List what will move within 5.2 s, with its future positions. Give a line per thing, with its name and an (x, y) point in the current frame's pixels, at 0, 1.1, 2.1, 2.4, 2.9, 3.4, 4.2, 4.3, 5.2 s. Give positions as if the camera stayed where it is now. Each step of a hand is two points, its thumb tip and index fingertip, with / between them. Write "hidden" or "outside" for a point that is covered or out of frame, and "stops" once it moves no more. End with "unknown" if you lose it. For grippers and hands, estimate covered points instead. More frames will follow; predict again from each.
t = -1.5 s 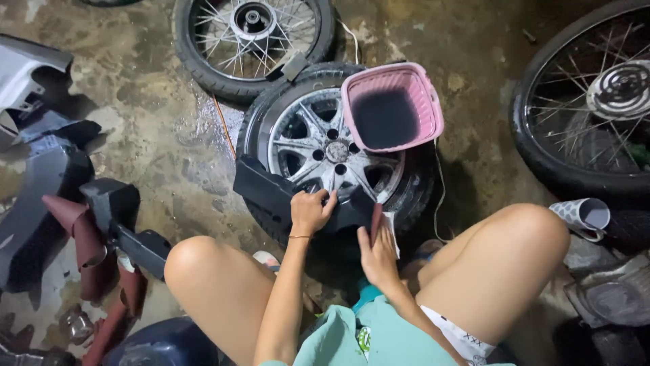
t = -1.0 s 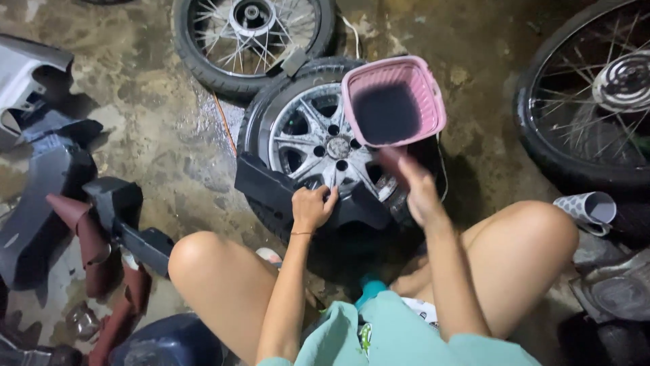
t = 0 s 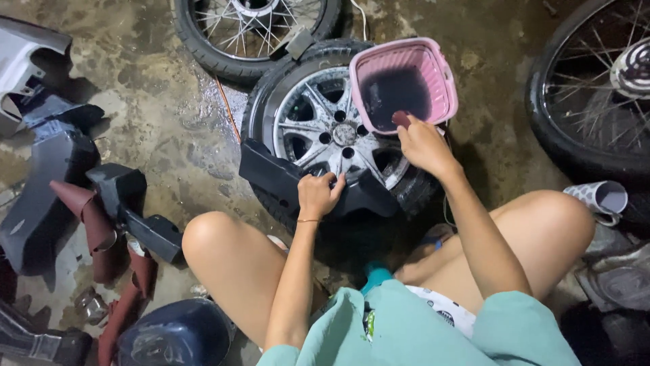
folded reddish-brown sandpaper: (401, 119) (383, 184) (383, 181) (372, 202) (381, 196) (393, 195) (390, 211) (391, 207) (378, 200)
right hand: (397, 128)/(401, 124) (360, 191)/(382, 183) (363, 183)/(382, 174) (341, 219)/(373, 193) (356, 204)/(379, 189) (373, 195)/(393, 192) (368, 222)/(370, 227) (370, 210)/(373, 225) (352, 209)/(377, 192)

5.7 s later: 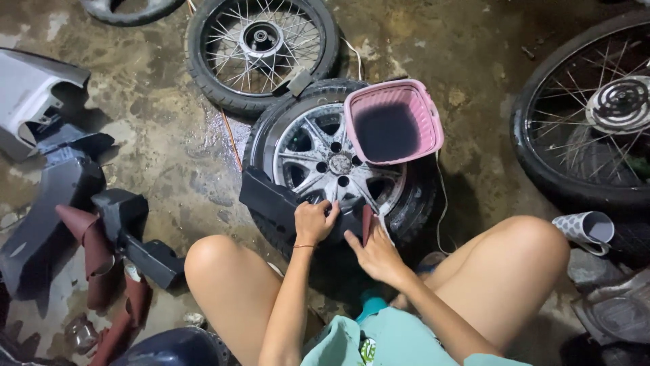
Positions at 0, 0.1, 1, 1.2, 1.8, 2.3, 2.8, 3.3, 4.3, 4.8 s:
folded reddish-brown sandpaper: (368, 223) (375, 207) (365, 211) (369, 200) (361, 206) (361, 207) (360, 207) (362, 205) (363, 204) (366, 199)
right hand: (340, 227)/(366, 215) (353, 207)/(372, 202) (344, 213)/(363, 202) (349, 198)/(369, 196) (335, 208)/(362, 203) (332, 213)/(356, 216) (331, 220)/(360, 211) (331, 211)/(360, 210) (335, 204)/(356, 219) (342, 200)/(369, 199)

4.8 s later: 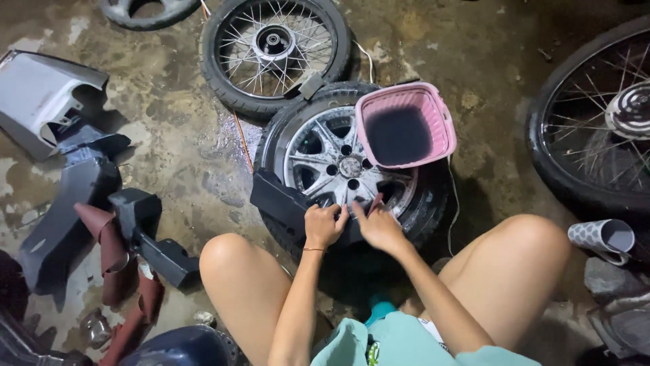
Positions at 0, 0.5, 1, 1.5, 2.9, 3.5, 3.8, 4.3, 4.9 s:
folded reddish-brown sandpaper: (377, 203) (368, 213) (367, 213) (367, 213) (375, 201) (373, 206) (374, 208) (369, 211) (366, 215)
right hand: (353, 204)/(379, 203) (337, 219)/(366, 208) (336, 222)/(366, 211) (333, 220)/(366, 208) (349, 201)/(374, 205) (345, 206)/(374, 208) (345, 205)/(370, 201) (334, 218)/(364, 213) (335, 222)/(365, 207)

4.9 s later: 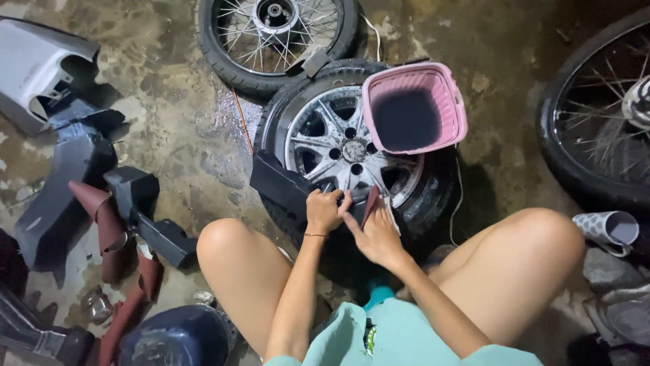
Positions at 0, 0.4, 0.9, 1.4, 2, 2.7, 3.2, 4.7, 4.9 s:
folded reddish-brown sandpaper: (371, 203) (370, 210) (370, 209) (377, 204) (387, 191) (387, 193) (387, 190) (381, 221) (393, 200)
right hand: (338, 210)/(369, 194) (342, 221)/(369, 202) (340, 224)/(368, 200) (355, 212)/(376, 196) (367, 188)/(386, 187) (366, 199)/(382, 190) (373, 192)/(382, 184) (370, 270)/(374, 206) (381, 216)/(387, 186)

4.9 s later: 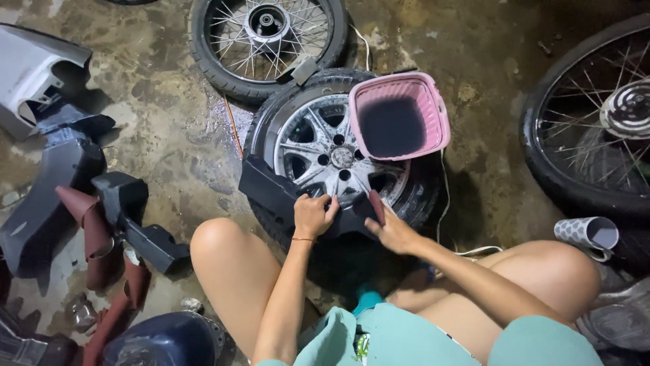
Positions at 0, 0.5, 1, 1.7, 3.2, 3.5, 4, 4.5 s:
folded reddish-brown sandpaper: (377, 206) (375, 212) (372, 227) (366, 233) (359, 227) (372, 205) (363, 213) (360, 217)
right hand: (365, 223)/(371, 193) (364, 227)/(370, 199) (360, 267)/(364, 211) (355, 281)/(355, 222) (344, 267)/(353, 211) (357, 209)/(367, 196) (344, 221)/(361, 202) (340, 229)/(359, 206)

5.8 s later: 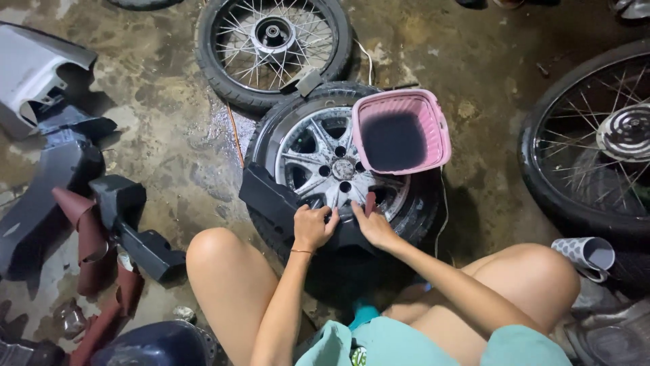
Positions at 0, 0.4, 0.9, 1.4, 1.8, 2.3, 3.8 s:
folded reddish-brown sandpaper: (370, 203) (368, 206) (371, 204) (371, 204) (351, 237) (364, 212) (362, 221)
right hand: (351, 201)/(369, 208) (345, 204)/(366, 203) (353, 202)/(370, 201) (352, 201)/(372, 199) (322, 266)/(350, 223) (334, 216)/(361, 202) (327, 241)/(358, 210)

